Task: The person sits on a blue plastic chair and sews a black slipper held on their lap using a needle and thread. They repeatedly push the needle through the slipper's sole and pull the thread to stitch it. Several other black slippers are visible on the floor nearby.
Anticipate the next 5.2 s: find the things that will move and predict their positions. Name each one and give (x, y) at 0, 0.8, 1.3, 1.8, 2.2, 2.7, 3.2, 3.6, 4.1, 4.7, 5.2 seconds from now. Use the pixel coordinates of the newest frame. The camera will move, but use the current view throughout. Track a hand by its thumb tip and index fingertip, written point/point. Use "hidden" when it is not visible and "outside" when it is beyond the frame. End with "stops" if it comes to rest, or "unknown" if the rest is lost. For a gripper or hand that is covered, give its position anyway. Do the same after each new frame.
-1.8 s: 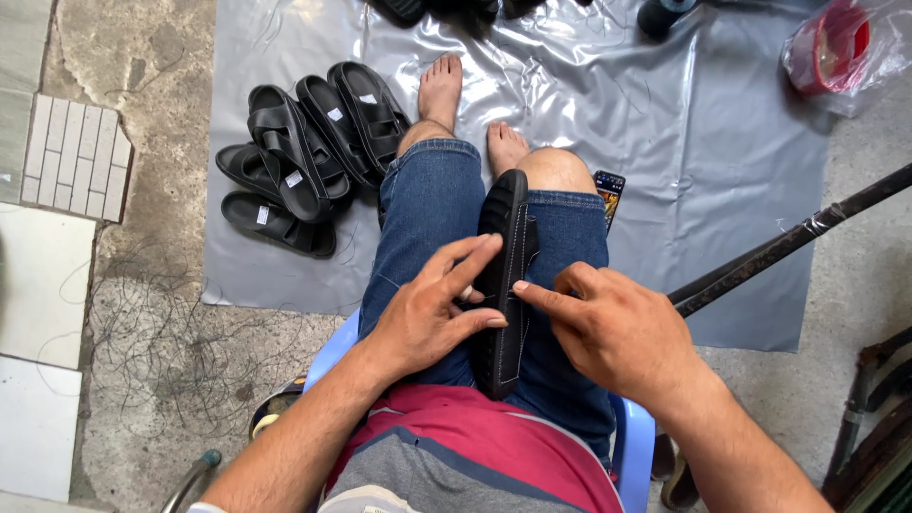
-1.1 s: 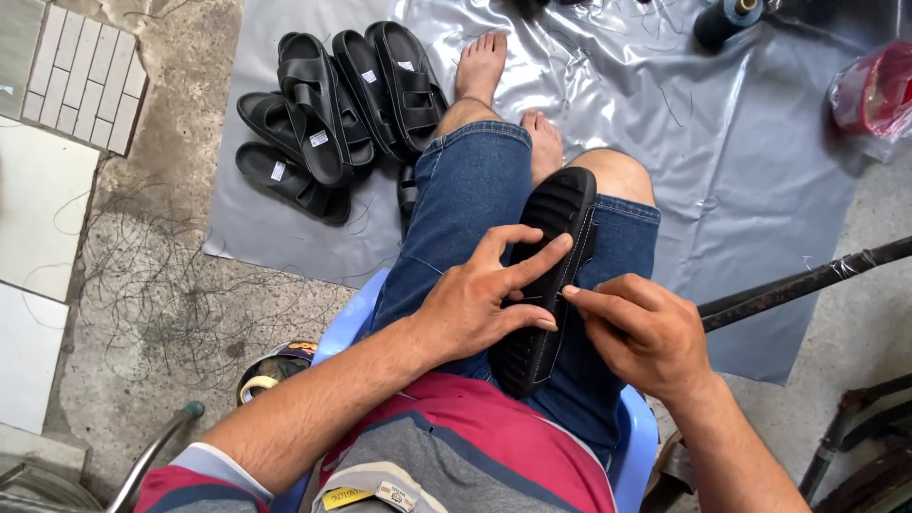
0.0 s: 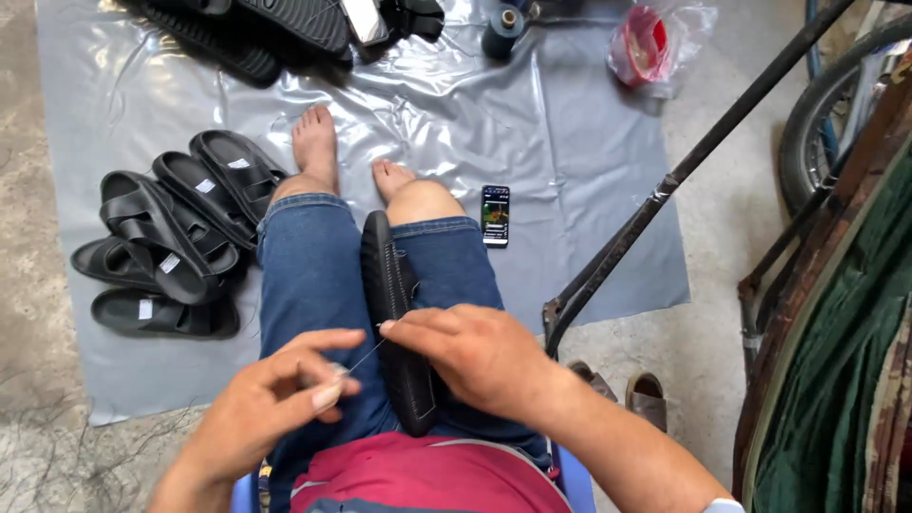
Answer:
black slipper: (398, 322) (385, 324) (387, 323) (399, 322) (399, 321) (393, 322) (386, 325) stops
sewing awl needle: hidden (400, 325) (451, 338) (440, 348) (430, 375) (443, 347) (493, 307) (413, 322) (409, 319) stops
thin sewing thread: (365, 356) (407, 336) (431, 324) (401, 348) (400, 350) (413, 345) (426, 323) (394, 325) (364, 330) (333, 335) (407, 329)
left hand: (329, 394)/(334, 394) (362, 349)/(398, 290) (409, 357)/(403, 304) (398, 356)/(399, 306) (392, 363)/(402, 346) (398, 373)/(401, 361) (365, 365)/(365, 316) (354, 404)/(380, 404) (383, 362)/(375, 314) (229, 321)/(207, 298) (384, 350)/(369, 286)
right hand: (426, 347)/(385, 328) (441, 345)/(390, 320) (456, 353)/(433, 289) (415, 344)/(416, 348) (405, 379)/(413, 379) (430, 354)/(432, 354) (466, 308)/(453, 271) (402, 321)/(400, 309) (399, 314)/(394, 308) (438, 332)/(414, 314) (443, 324)/(405, 312)

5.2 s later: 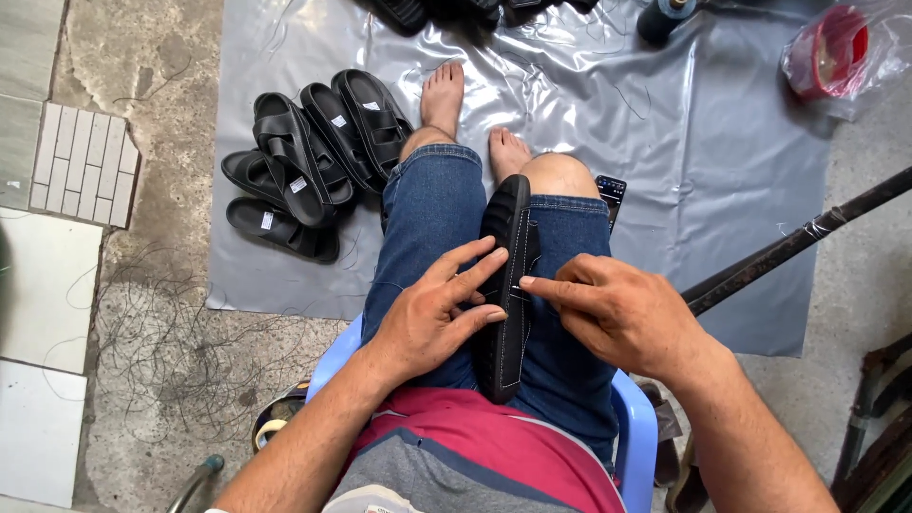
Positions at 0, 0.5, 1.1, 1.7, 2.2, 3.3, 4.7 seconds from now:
sewing awl needle: (522, 288) (521, 289) (521, 285) (526, 284) (523, 290) (548, 293) (520, 306)
thin sewing thread: (524, 299) (524, 299) (508, 298) (492, 297) (477, 305) (550, 308) (517, 300)
left hand: (500, 314)/(503, 249) (503, 312)/(503, 249) (511, 308)/(507, 237) (517, 315)/(508, 233) (437, 330)/(443, 326) (476, 299)/(527, 257) (514, 334)/(519, 324)
right hand: (562, 306)/(526, 283) (565, 306)/(526, 286) (547, 294)/(522, 283) (547, 293)/(531, 285) (537, 300)/(521, 279) (589, 322)/(544, 281) (533, 313)/(538, 305)

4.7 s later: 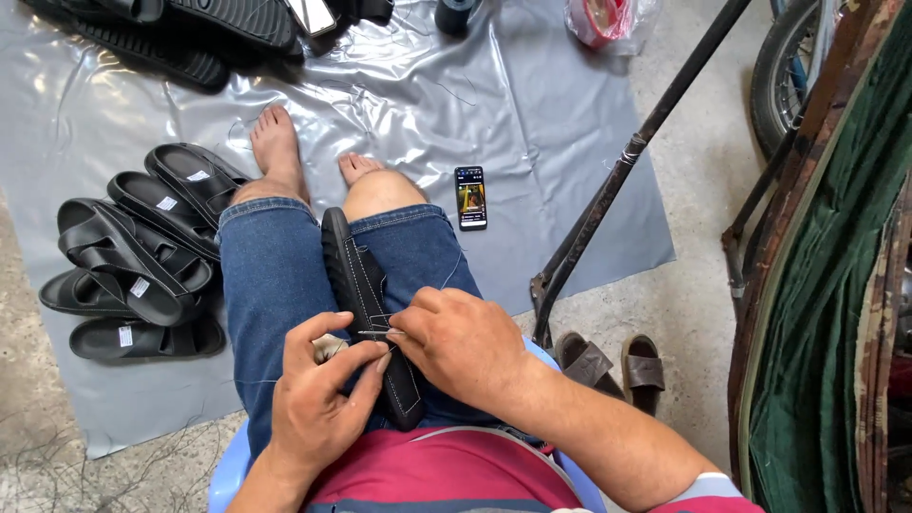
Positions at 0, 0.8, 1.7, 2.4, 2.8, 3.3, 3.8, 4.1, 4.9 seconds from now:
black slipper: (370, 316) (361, 324) (350, 328) (351, 325) (348, 329) (351, 326) (354, 321) (355, 321) (347, 330)
sewing awl needle: (379, 333) (416, 317) (395, 299) (398, 297) (367, 311) (367, 311) (371, 307) (381, 302) (360, 310)
thin sewing thread: (376, 328) (383, 334) (357, 312) (314, 337) (231, 353) (231, 353) (231, 353) (261, 349) (338, 337)
left hand: (381, 363)/(380, 353) (319, 350)/(325, 309) (367, 355)/(333, 302) (203, 331)/(238, 310) (344, 352)/(318, 287) (352, 346)/(329, 283) (369, 338)/(341, 266) (373, 336)/(343, 261) (331, 355)/(334, 348)
right hand: (392, 335)/(399, 325) (411, 320)/(389, 297) (371, 300)/(363, 293) (400, 326)/(379, 282) (417, 313)/(367, 305) (415, 308)/(364, 302) (407, 312)/(369, 300) (405, 304)/(384, 302) (387, 312)/(364, 310)

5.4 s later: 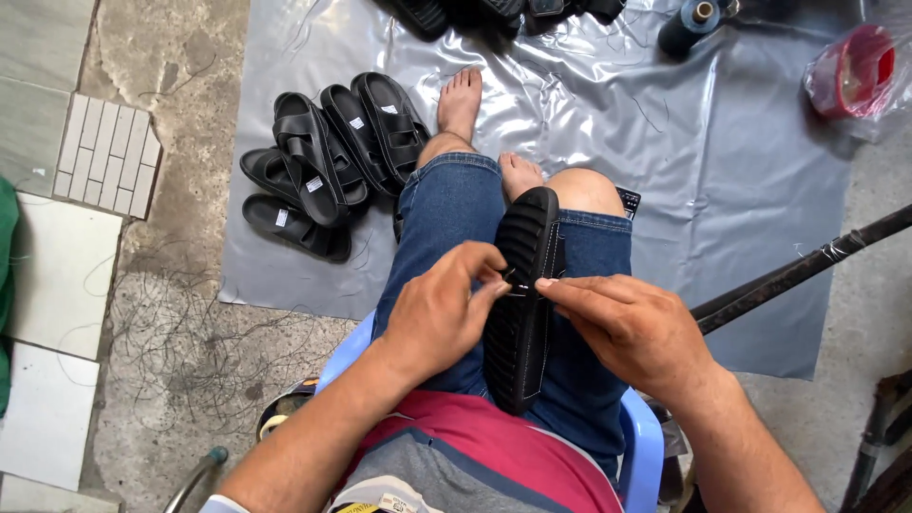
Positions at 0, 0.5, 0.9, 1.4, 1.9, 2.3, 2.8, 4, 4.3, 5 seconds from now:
sewing awl needle: (530, 288) (542, 287) (605, 284) (585, 290) (558, 308) (648, 286) (559, 284) (536, 283) stops
thin sewing thread: (514, 291) (549, 291) (583, 292) (563, 292) (552, 310) (569, 304) (528, 291) (401, 265) stops
left hand: (502, 285)/(502, 260) (497, 298)/(553, 252) (552, 324)/(555, 255) (544, 283)/(547, 278) (522, 316)/(527, 315) (503, 310)/(516, 277) (473, 346)/(496, 354) (517, 308)/(521, 240) (519, 307)/(523, 239) (529, 306)/(529, 221)
right hand: (562, 305)/(541, 288) (578, 308)/(540, 277) (631, 306)/(609, 253) (563, 302)/(556, 276) (560, 316)/(563, 310) (614, 277)/(619, 247) (546, 283)/(547, 268) (585, 306)/(542, 281) stops

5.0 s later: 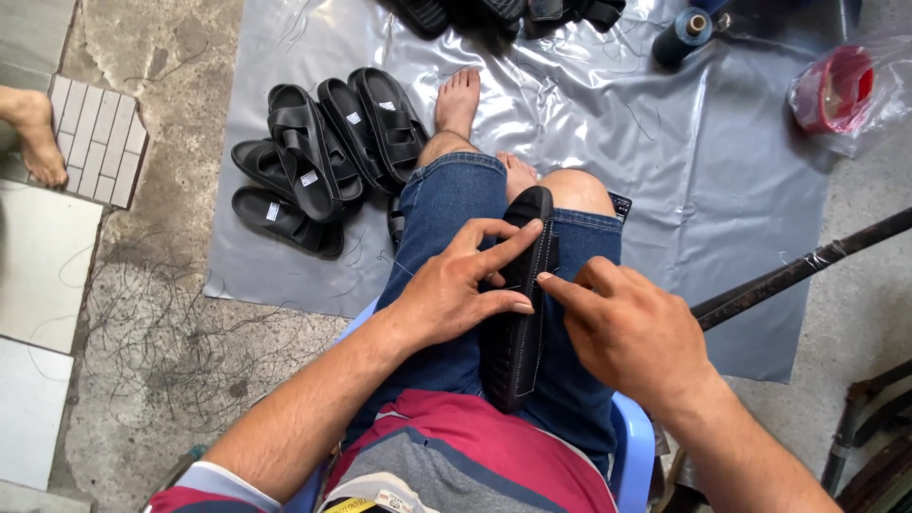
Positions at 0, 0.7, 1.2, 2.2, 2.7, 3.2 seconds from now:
black slipper: (519, 298) (516, 299) (512, 301) (521, 300) (528, 301) (554, 306)
sewing awl needle: (543, 286) (547, 282) (533, 280) (548, 281) (609, 277) (601, 283)
thin sewing thread: (405, 268) (405, 268) (492, 296) (554, 288) (595, 283) (601, 288)
left hand: (532, 305)/(535, 221) (539, 310)/(541, 224) (463, 307)/(465, 303) (496, 288)/(550, 250) (559, 294)/(560, 275) (552, 296)/(561, 282)
right hand: (579, 307)/(546, 282) (560, 290)/(547, 277) (554, 294)/(538, 279) (592, 309)/(555, 269) (630, 311)/(608, 259) (594, 290)/(599, 300)

